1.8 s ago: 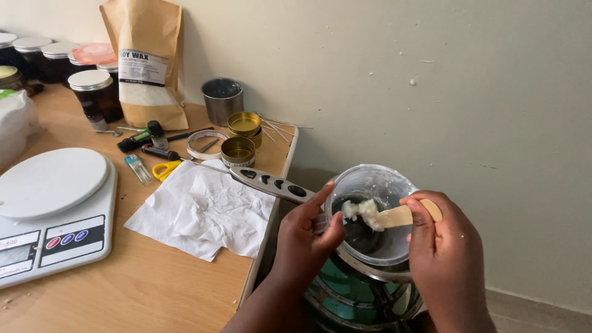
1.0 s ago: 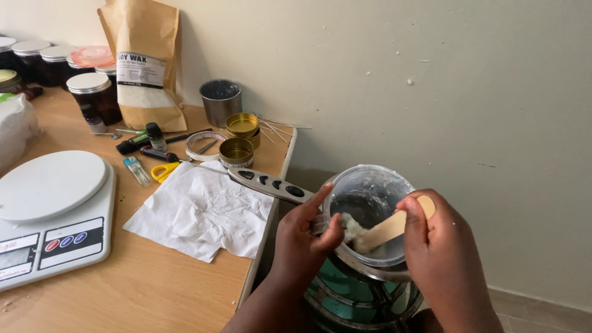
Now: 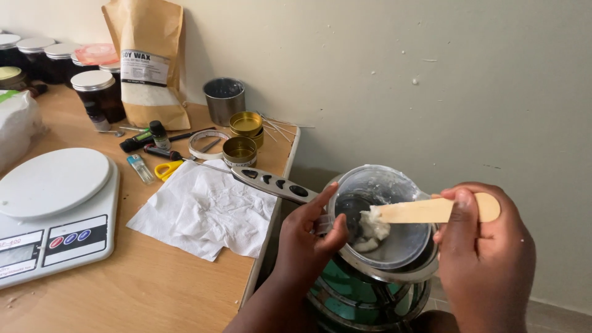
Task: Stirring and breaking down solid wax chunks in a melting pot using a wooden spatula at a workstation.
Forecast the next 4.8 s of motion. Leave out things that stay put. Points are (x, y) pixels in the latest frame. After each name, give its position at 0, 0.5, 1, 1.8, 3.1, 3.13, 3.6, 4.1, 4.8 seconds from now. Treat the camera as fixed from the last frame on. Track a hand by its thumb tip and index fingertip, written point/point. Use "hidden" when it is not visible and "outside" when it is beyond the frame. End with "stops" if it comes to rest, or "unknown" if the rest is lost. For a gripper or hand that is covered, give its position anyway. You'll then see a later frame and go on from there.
wooden spatula: (435, 211) (406, 216) (421, 217) (399, 224) (397, 212) (395, 212) (385, 217) (388, 231) (398, 227)
right hand: (466, 193)/(446, 199) (422, 201)/(408, 207) (450, 199)/(432, 206) (394, 215)/(398, 224) (400, 218)/(384, 210) (398, 214)/(382, 209) (401, 201)/(383, 209) (399, 209)/(386, 218) (402, 215)/(392, 213)

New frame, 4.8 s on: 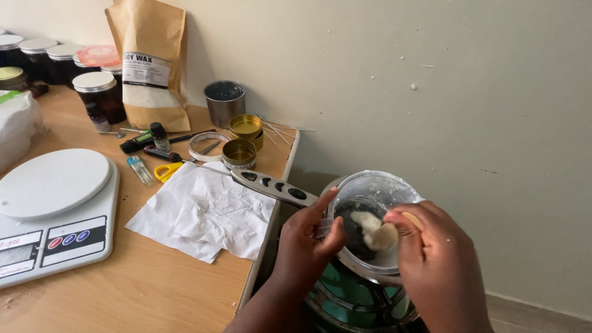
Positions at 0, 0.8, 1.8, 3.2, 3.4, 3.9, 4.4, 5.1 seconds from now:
wooden spatula: (396, 229) (395, 227) (407, 212) hidden (442, 182) (453, 141) (453, 163) (454, 196)
left hand: (339, 225)/(336, 192) (339, 225)/(336, 189) (339, 226)/(338, 191) (334, 223)/(342, 200) (333, 223)/(341, 201) (333, 227)/(348, 204) (332, 225)/(344, 205) (330, 222)/(340, 197)
right hand: (399, 218)/(390, 216) (415, 207)/(397, 222) (431, 200)/(414, 205) unknown

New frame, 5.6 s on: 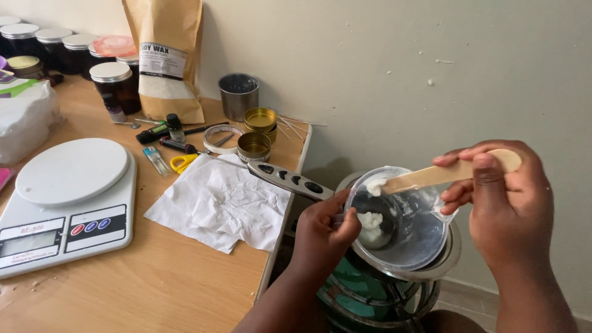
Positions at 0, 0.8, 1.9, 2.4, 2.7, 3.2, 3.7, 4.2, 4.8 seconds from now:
wooden spatula: (448, 173) (408, 229) (436, 234) (434, 219) (414, 206) (442, 188) (433, 197) (416, 193) (418, 192)
clear plastic measuring jug: (397, 218) (396, 217) (399, 218) (399, 218) (393, 212) (399, 212) (397, 195) (401, 199) (403, 205)
left hand: (352, 217)/(368, 201) (357, 214)/(365, 203) (359, 215)/(369, 202) (359, 212)/(366, 200) (355, 209)/(366, 194) (364, 209)/(351, 180) (360, 202)/(348, 174) (369, 207)/(357, 193) (368, 207)/(363, 200)
right hand: (491, 153)/(481, 158) (421, 212)/(416, 208) (449, 215)/(453, 216) (434, 208)/(448, 213) (421, 198)/(424, 204) (448, 165)/(451, 174) (429, 183)/(434, 182) (429, 180)/(423, 184) (426, 183)/(429, 189)

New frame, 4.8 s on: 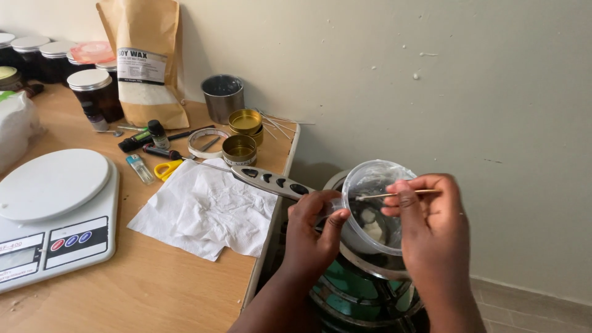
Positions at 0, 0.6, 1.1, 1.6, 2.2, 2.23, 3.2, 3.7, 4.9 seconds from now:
wooden spatula: (396, 194) (401, 213) (432, 211) (402, 218) (432, 211) (431, 213) (429, 188) (437, 211) (406, 222)
right hand: (403, 185)/(407, 190) (394, 200)/(409, 210) (448, 192)/(454, 199) (407, 196)/(409, 207) (469, 190)/(453, 194) (468, 192)/(452, 194) (464, 165)/(446, 172) (486, 190)/(464, 198) (420, 199)/(402, 212)

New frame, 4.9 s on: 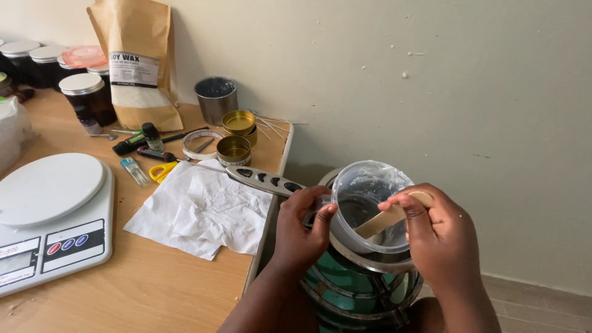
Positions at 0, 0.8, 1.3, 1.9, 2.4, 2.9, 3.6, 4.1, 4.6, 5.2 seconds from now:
wooden spatula: (393, 215) (391, 202) (387, 205) (383, 201) (408, 194) (394, 207) (377, 203) (379, 198) (387, 209) (399, 196)
right hand: (406, 192)/(390, 205) (406, 198)/(389, 196) (404, 190)/(391, 195) (402, 186)/(382, 192) (432, 185)/(412, 186) (404, 204)/(388, 199) (396, 187)/(376, 196) (398, 193)/(380, 193) (414, 191)/(393, 198) (427, 188)/(409, 189)

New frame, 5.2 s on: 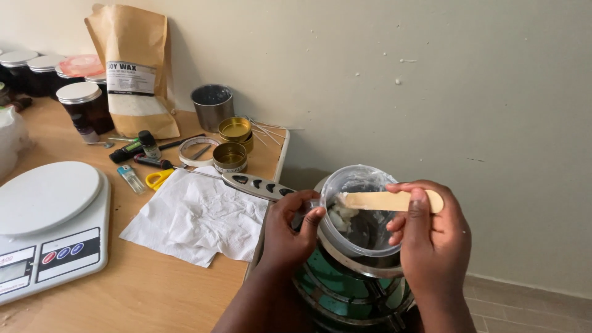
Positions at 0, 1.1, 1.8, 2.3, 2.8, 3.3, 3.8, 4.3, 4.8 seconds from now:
wooden spatula: (389, 201) (379, 208) (388, 206) (386, 206) (388, 205) (368, 214) (378, 223) (404, 204) (392, 207)
right hand: (416, 193)/(399, 194) (400, 195)/(383, 200) (410, 194)/(391, 197) (407, 195)/(391, 196) (405, 195)/(388, 197) (389, 199)/(371, 203) (392, 200)/(377, 208) (428, 192)/(410, 192) (407, 198)/(391, 200)

